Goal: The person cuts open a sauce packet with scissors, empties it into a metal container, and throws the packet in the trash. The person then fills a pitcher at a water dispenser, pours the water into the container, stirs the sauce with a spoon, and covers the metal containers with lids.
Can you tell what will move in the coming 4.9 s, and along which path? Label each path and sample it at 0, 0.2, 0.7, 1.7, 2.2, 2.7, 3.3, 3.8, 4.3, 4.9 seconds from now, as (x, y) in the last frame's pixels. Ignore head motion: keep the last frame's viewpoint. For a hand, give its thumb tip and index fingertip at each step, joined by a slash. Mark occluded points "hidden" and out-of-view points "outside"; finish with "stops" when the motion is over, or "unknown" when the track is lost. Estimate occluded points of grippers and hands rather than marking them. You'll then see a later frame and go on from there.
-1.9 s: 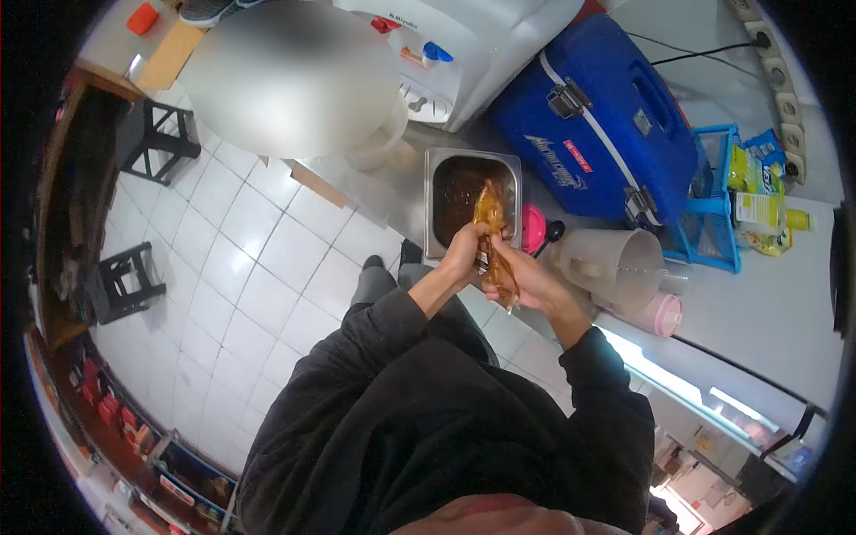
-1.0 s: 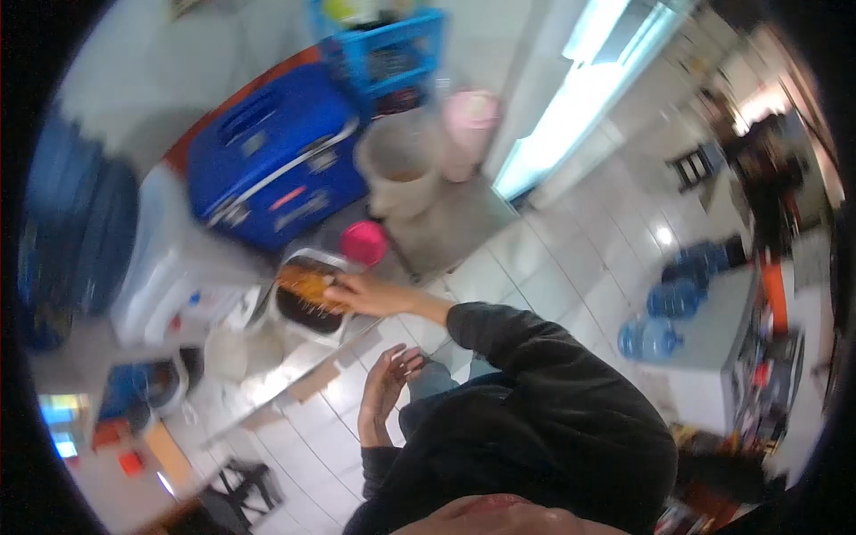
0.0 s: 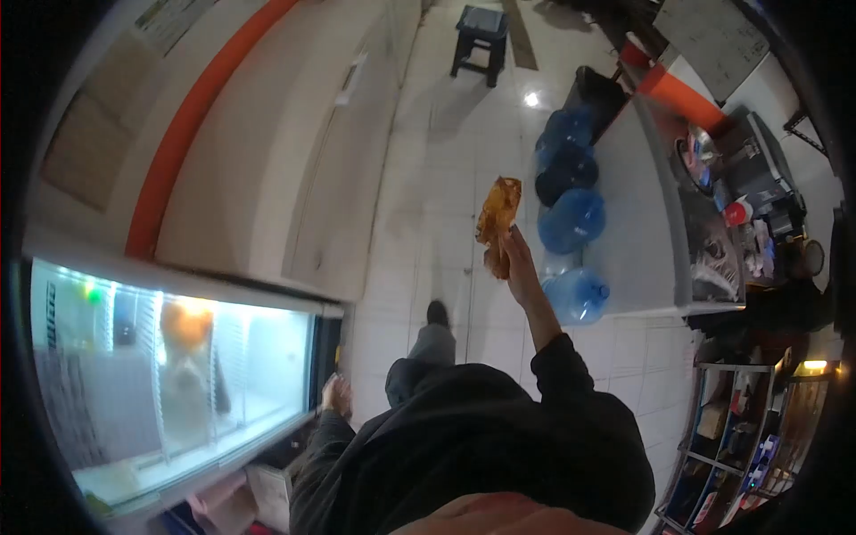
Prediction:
orange sauce packet: (499, 223) (558, 151) (602, 96) hidden hidden hidden hidden hidden hidden hidden
left hand: (334, 373)/(341, 372) (373, 189)/(373, 190) (440, 197)/(441, 201) (434, 362)/(431, 327) (496, 458)/(502, 451) outside outside outside outside outside
right hand: (510, 230)/(494, 227) (570, 162)/(554, 164) (602, 97)/(599, 99) (451, 235)/(443, 237) (439, 374)/(438, 369) outside outside outside stops

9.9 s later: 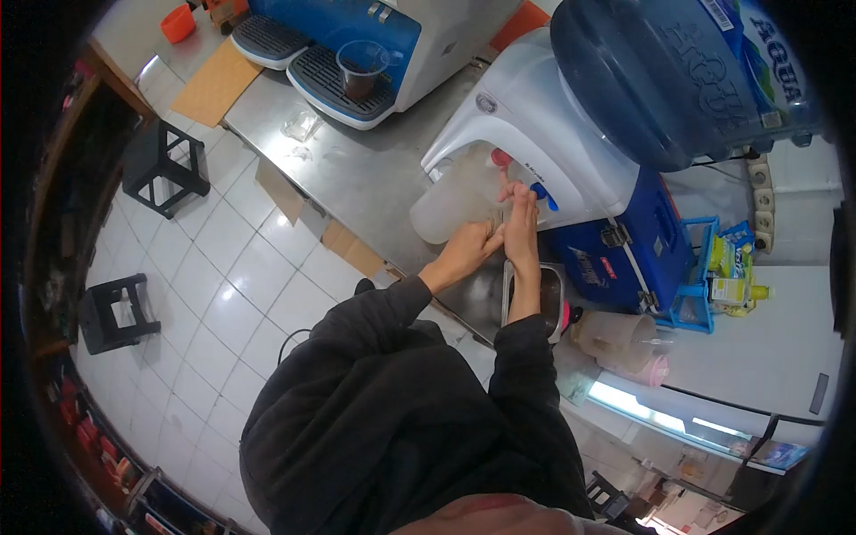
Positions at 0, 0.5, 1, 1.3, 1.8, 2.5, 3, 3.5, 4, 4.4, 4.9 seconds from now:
right hand: (523, 189)/(506, 174) (523, 188)/(503, 174) (521, 188)/(505, 173) (520, 188)/(507, 170) (518, 188)/(506, 170) (517, 189)/(505, 171) (517, 188)/(506, 172) (516, 188)/(500, 184) (515, 190)/(504, 176) (514, 189)/(501, 181) (542, 203)/(544, 191)

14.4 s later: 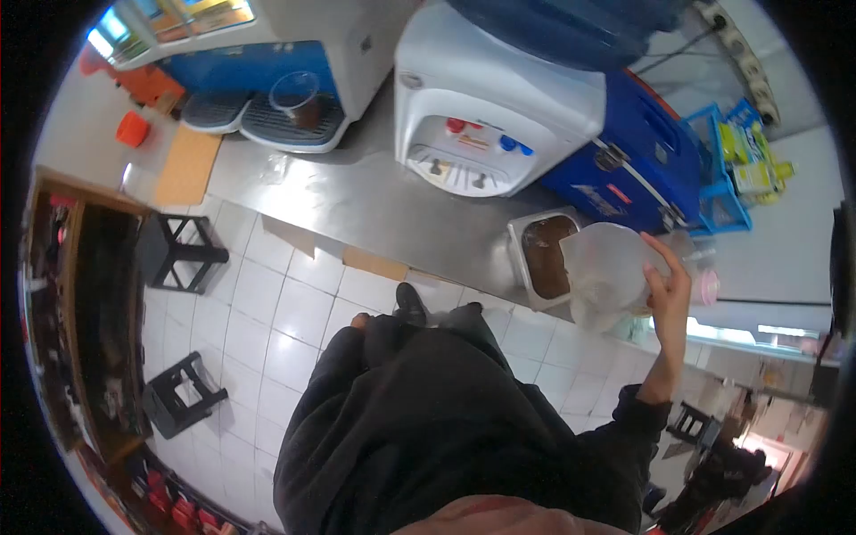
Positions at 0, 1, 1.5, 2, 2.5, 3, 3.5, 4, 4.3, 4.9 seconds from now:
translucent white plastic pitcher: (609, 274) (387, 178) stops
black long-handled spoon: hidden (618, 265) (613, 284) (563, 264) (566, 259) (554, 250) (564, 269) (561, 269) (560, 259) (560, 260)
right hand: (645, 266)/(644, 242) (597, 272)/(597, 272) (604, 312)/(605, 311) (600, 283)/(595, 267) (584, 263)/(582, 256) (573, 259)/(569, 249) (578, 267)/(579, 266) (574, 269)/(573, 268) (576, 265)/(576, 263) (574, 264)/(574, 260)

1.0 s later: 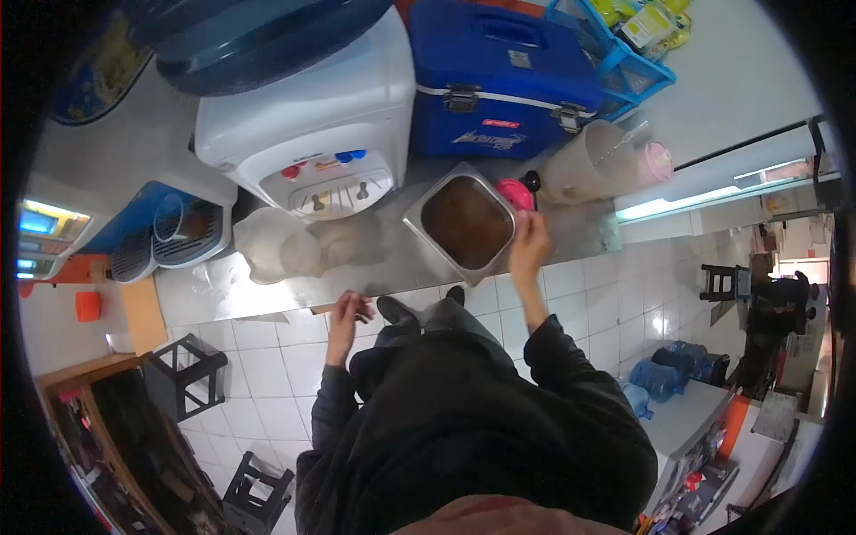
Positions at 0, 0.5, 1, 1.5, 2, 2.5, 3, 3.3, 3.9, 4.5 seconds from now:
black long-handled spoon: (534, 198) (549, 213) (469, 231) (474, 223) (455, 222) (478, 232) (475, 235) (468, 225) stops
left hand: (356, 296)/(368, 303) (451, 276)/(455, 283) (419, 275)/(420, 275) (422, 278)/(420, 283) (463, 285)/(462, 287) (389, 220)/(384, 216) (396, 227)/(395, 222) (401, 242)/(390, 231) stops
right hand: (514, 218)/(515, 217) (554, 246)/(555, 244) (520, 229)/(505, 217) (493, 217)/(488, 212) (479, 219)/(470, 212) (491, 224)/(491, 222) (488, 228)/(486, 226) (487, 222)/(486, 220) (485, 223)/(483, 219) (485, 216)/(482, 213)

